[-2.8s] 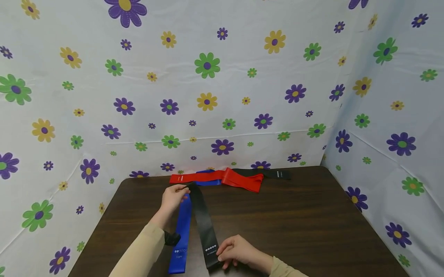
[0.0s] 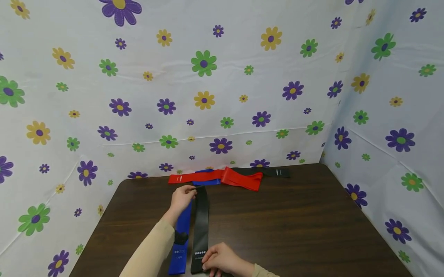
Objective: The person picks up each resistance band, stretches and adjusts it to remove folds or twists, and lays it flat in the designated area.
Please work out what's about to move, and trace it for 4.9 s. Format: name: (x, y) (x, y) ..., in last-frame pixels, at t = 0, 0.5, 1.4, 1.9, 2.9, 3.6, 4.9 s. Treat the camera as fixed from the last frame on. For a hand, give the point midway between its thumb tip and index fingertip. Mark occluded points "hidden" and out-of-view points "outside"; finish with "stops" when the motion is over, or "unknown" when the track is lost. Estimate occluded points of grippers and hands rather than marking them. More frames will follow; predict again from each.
left hand: (195, 191) (195, 192) (197, 194) (199, 196) (199, 196) (203, 202) (215, 193)
right hand: (201, 270) (201, 270) (202, 272) (202, 271) (202, 271) (202, 273) (257, 192)

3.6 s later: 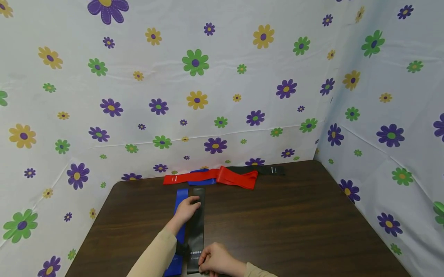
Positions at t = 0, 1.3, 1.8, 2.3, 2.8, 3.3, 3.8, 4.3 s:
black resistance band: (196, 229) (200, 216) stops
red resistance band: (234, 178) (234, 178) (234, 178) (229, 179) (225, 179) (226, 182) (227, 188) (235, 192)
left hand: (198, 202) (210, 192) (218, 194) (223, 193) (222, 195) (215, 195) (211, 203) (207, 201)
right hand: (198, 273) (253, 191) (250, 191) (235, 194) (221, 201) (222, 196) (222, 194) (234, 185)

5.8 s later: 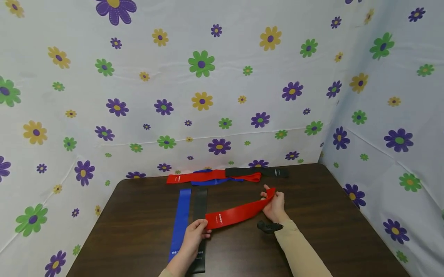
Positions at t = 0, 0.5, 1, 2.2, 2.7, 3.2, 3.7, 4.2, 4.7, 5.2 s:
red resistance band: (243, 212) (241, 212) (239, 212) (234, 207) (233, 209) (230, 210) (229, 212) (228, 213) (227, 214) (224, 216)
left hand: (207, 224) (207, 224) (207, 224) (200, 219) (201, 228) (199, 235) (202, 244) (206, 249) (204, 251) (209, 257)
right hand: (270, 189) (264, 191) (265, 191) (258, 181) (253, 180) (248, 179) (245, 180) (242, 181) (239, 182) (236, 182)

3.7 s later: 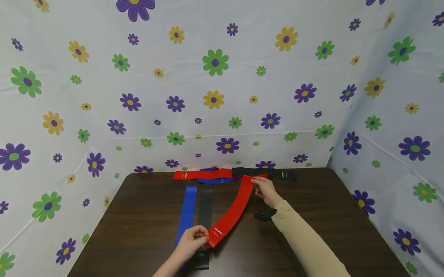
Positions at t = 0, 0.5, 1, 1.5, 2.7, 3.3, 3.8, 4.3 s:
red resistance band: (235, 212) (235, 212) (233, 213) (231, 215) (225, 219) (223, 222) stops
left hand: (208, 242) (212, 247) (210, 248) (214, 255) (220, 261) stops
right hand: (252, 180) (249, 181) (246, 182) (243, 182) (233, 183) (229, 185) (227, 186) (227, 188)

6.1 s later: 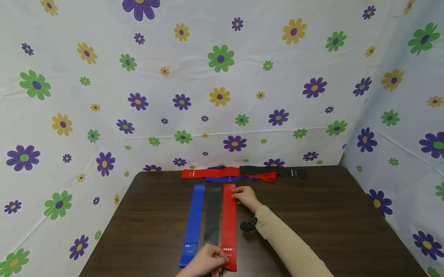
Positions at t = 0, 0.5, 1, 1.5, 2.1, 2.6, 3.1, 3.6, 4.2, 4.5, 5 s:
red resistance band: (229, 224) (229, 225) (237, 204) stops
black resistance band: (272, 170) (272, 170) (272, 170) (272, 170) (271, 170) (272, 172) (272, 180) (267, 185) (267, 187) (271, 187) (266, 190)
left hand: (228, 267) (228, 266) (228, 268) (232, 253) (231, 239) (234, 229) (248, 210) (245, 200) (253, 206) (260, 209) (250, 210)
right hand: (232, 195) (233, 195) (244, 186) (247, 184) (247, 180) (253, 184) (258, 199) (256, 204) (267, 202) (263, 201) (262, 189)

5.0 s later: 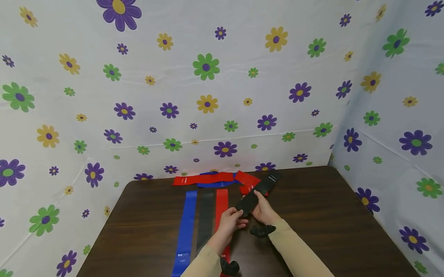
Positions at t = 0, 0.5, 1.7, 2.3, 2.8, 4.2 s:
black resistance band: (257, 194) (255, 198) (256, 203) (253, 214) (251, 224) (243, 237)
left hand: (242, 215) (237, 216) (222, 215) (216, 213) (212, 214) (212, 211)
right hand: (254, 193) (263, 186) (286, 191) (289, 206) (284, 222) (278, 253)

